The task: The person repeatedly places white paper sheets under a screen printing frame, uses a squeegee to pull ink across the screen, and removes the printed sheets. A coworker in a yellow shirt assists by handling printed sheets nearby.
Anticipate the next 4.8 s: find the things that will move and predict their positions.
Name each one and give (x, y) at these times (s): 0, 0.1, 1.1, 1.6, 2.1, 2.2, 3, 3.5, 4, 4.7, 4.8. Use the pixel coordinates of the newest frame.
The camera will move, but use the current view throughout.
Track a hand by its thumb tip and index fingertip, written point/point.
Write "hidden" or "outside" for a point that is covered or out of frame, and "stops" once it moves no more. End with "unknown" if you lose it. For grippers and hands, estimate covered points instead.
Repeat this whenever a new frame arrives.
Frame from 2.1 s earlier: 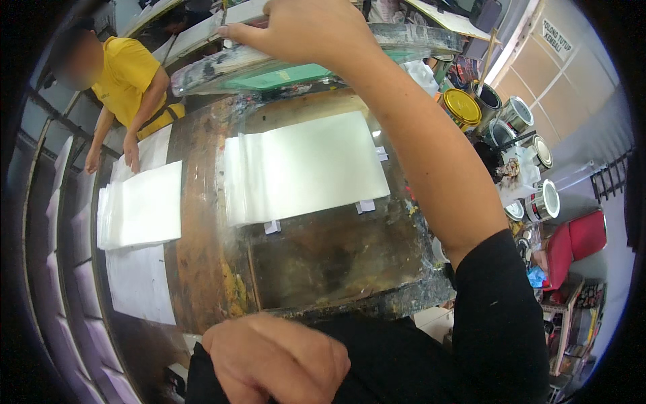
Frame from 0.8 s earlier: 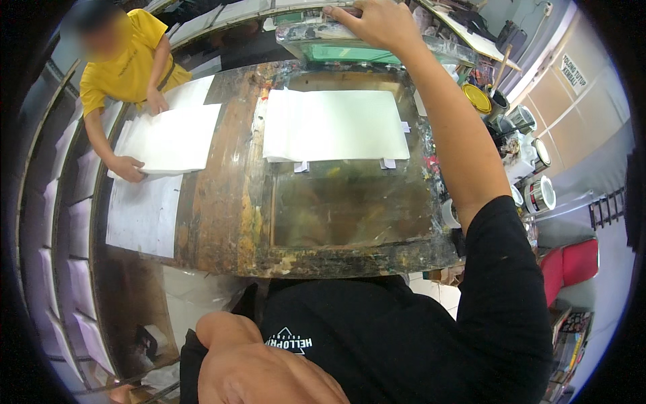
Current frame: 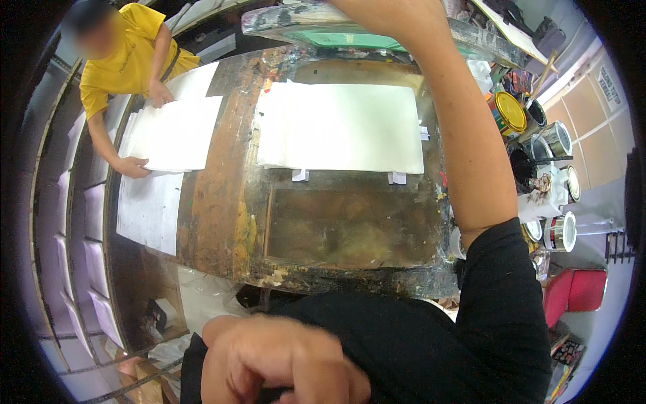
screen printing frame with green mesh: (363, 32) (374, 34) (370, 111) (368, 118) (368, 114) (369, 114) (368, 119) (371, 120) (367, 112) (356, 28) (351, 28)
wooden squeegee: hidden hidden (352, 146) (356, 57) (357, 141) (357, 163) (350, 144) (350, 74) (351, 159) outside outside
left hand: outside (191, 391)/(283, 326) (333, 199)/(295, 154) (334, 205)/(297, 157) (333, 198)/(297, 153) (334, 196)/(297, 153) (330, 208)/(298, 163) (329, 205)/(296, 158) (325, 179)/(293, 143) (343, 192)/(309, 155) (344, 193)/(308, 157)
right hand: outside outside (370, 153)/(363, 138) (362, 64)/(358, 57) (366, 151)/(360, 136) (366, 170)/(361, 153) (358, 155)/(353, 141) (356, 86)/(354, 75) (357, 164)/(366, 148) outside/(367, 9) outside/(367, 9)

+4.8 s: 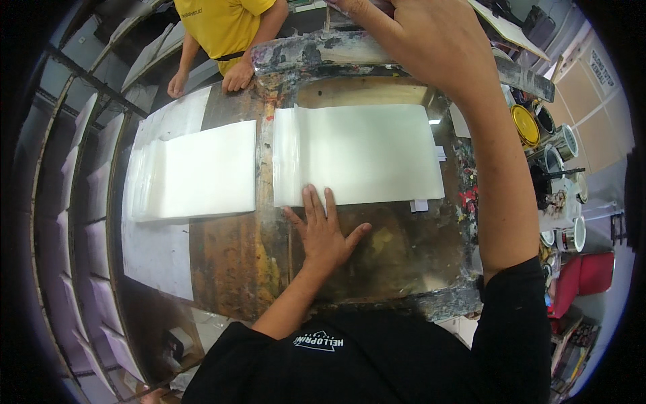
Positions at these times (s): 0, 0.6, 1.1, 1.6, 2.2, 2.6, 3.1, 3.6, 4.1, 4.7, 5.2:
screen printing frame with green mesh: (389, 61) (409, 65) (402, 57) (410, 46) (392, 129) (388, 145) (388, 142) (388, 140) (395, 91) (406, 73) (394, 70)
wooden squeegee: (378, 8) (382, 7) hidden hidden (372, 138) (369, 205) (357, 90) (374, 186) (372, 47) (369, 18) (373, 18)
thin white sheet: (357, 155) (375, 146) (244, 164) (244, 164) (244, 164) (244, 164) (244, 164) (244, 164) hidden hidden hidden
thin white sheet: hidden hidden (367, 163) (367, 163) (367, 163) (367, 163) (367, 163) (367, 163) (367, 163) (346, 135) (247, 147)
left hand: (366, 224)/(324, 188) (345, 151)/(316, 134) (365, 183)/(364, 158) (402, 191)/(400, 165) (352, 185)/(325, 147) (348, 232)/(313, 192) (348, 236)/(313, 194) (351, 223)/(314, 186) (306, 188)/(289, 186) (243, 150)/(240, 164) (404, 219)/(388, 175)
right hand: outside/(401, 34) (338, 4)/(391, 19) outside/(390, 14) outside/(400, 11) (364, 149)/(387, 120) (384, 214)/(375, 198) (365, 99)/(360, 88) (376, 196)/(388, 175) (326, 59)/(384, 55) (325, 15)/(351, 7) (322, 16)/(348, 12)

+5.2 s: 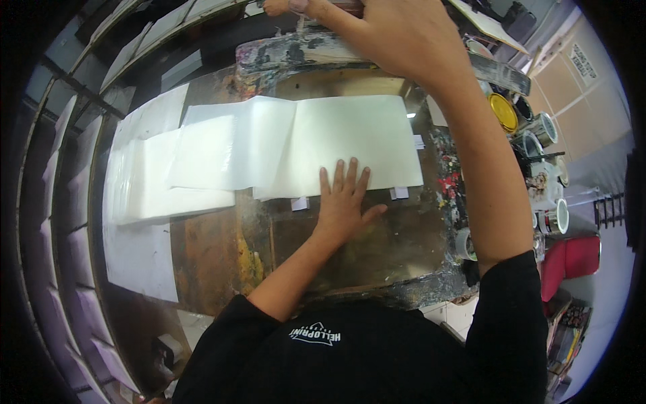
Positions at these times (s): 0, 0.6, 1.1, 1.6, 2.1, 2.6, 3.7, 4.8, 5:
screen printing frame with green mesh: (368, 56) (368, 128) (363, 132) (365, 125) (373, 95) (377, 55) (384, 39) (368, 37) (385, 36)
wooden squeegee: (348, 7) (349, 174) (336, 106) (345, 136) (351, 84) (348, 4) outside hidden hidden
thin white sheet: (348, 143) (348, 143) (348, 143) (348, 143) (348, 143) (351, 143) (234, 132) stops
left hand: (384, 207)/(365, 164) (331, 213)/(293, 178) (331, 227)/(294, 188) (329, 219)/(293, 183) (299, 156)/(268, 137) (284, 164)/(278, 174) (399, 174)/(390, 164) (384, 179)/(377, 153) (390, 180)/(383, 153)
right hand: (299, 5)/(324, 3) (365, 184)/(355, 164) (346, 115)/(342, 105) (351, 146)/(353, 129) (321, 89)/(371, 76) (302, 4)/(359, 23) outside/(374, 12) outside outside

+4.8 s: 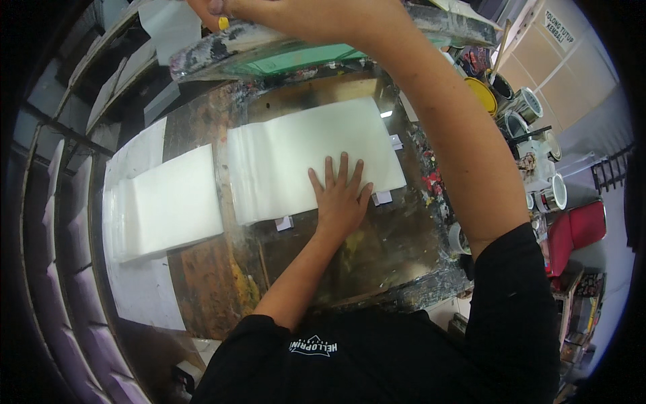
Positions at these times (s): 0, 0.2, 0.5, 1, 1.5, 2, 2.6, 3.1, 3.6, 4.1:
screen printing frame with green mesh: (323, 47) (339, 43) (328, 47) (342, 140) (342, 142) (342, 138) (324, 99) (313, 54) (341, 56) (345, 53)
wooden squeegee: hidden hidden hidden (327, 179) (315, 125) (326, 143) (311, 74) (308, 8) (295, 15) hidden
thin white sheet: (316, 159) (316, 159) (316, 159) (316, 159) (316, 159) (316, 159) (316, 159) (320, 152) (205, 161) (205, 161)
left hand: (372, 186)/(362, 160) (378, 187)/(368, 160) (369, 181)/(351, 152) (318, 221)/(274, 186) (325, 240)/(277, 201) (324, 235)/(277, 199) (275, 189)/(242, 174) (256, 167)/(251, 177) (339, 184)/(322, 156) (379, 183)/(364, 158)
right hand: (234, 1)/(306, 9) outside/(317, 4) (237, 4)/(295, 0) (339, 188)/(336, 167) (329, 134)/(324, 122) (334, 151)/(335, 137) (274, 86)/(334, 69) (257, 13)/(335, 26) (256, 19)/(329, 23) (245, 3)/(324, 20)

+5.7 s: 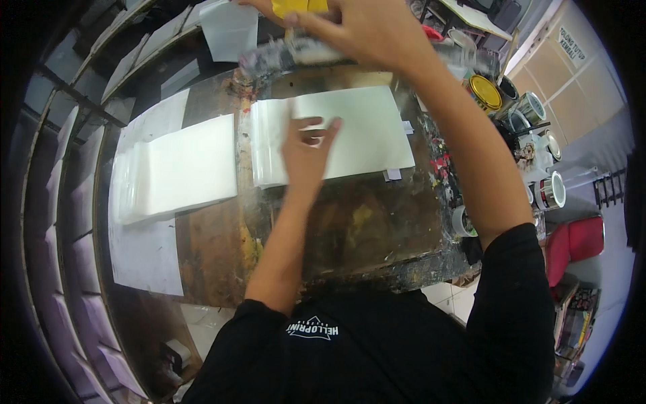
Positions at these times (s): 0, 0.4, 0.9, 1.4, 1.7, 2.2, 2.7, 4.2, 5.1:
screen printing frame with green mesh: (358, 56) (357, 119) (356, 122) (355, 117) (354, 96) (343, 46) (358, 52) (363, 41) (358, 103)
wooden squeegee: hidden (346, 174) (328, 85) (344, 143) (345, 115) (334, 11) (329, 11) hidden (341, 121)
thin white sheet: (338, 134) (338, 134) (338, 134) (338, 134) (338, 134) (329, 134) (304, 121) (255, 12) hidden
left hand: (346, 134)/(312, 106) (331, 202)/(290, 169) (332, 210)/(289, 170) (331, 202)/(290, 165) (321, 148)/(272, 117) (281, 171)/(271, 172) (208, 141)/(198, 145) (381, 159)/(378, 136) (332, 168)/(289, 129)
right hand: (292, 26)/(337, 29) (360, 182)/(351, 167) (333, 92)/(332, 83) (349, 153)/(354, 137) (326, 119)/(362, 103) (296, 8)/(351, 21) (294, 12)/(354, 22) outside/(349, 13) (343, 131)/(350, 104)

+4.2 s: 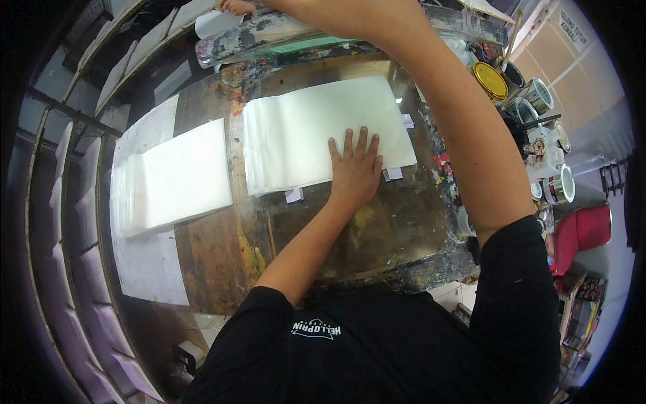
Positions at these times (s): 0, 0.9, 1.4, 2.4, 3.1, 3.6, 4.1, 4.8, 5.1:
screen printing frame with green mesh: (343, 38) (347, 105) (346, 120) (332, 97) (319, 42) (341, 42) (329, 31) (350, 103) (350, 120)
wooden squeegee: hidden (330, 127) (331, 140) (325, 116) (306, 3) (301, 5) (315, 67) (327, 130) (340, 185)
thin white sheet: (328, 131) (328, 131) (328, 131) (328, 131) (321, 133) (213, 133) stops
left hand: (379, 158)/(374, 135) (324, 179)/(277, 138) (330, 216)/(285, 180) (309, 156)/(251, 127) (275, 151)/(273, 159) (299, 147)/(280, 122) (372, 167)/(363, 140) (322, 177)/(278, 138) (329, 212)/(285, 178)
right hand: outside/(326, 7) (333, 137)/(338, 107) (345, 146)/(336, 134) (308, 122)/(346, 103) (258, 14)/(336, 15) (257, 10)/(330, 16) outside/(320, 3) (329, 143)/(337, 112) (356, 193)/(346, 177)

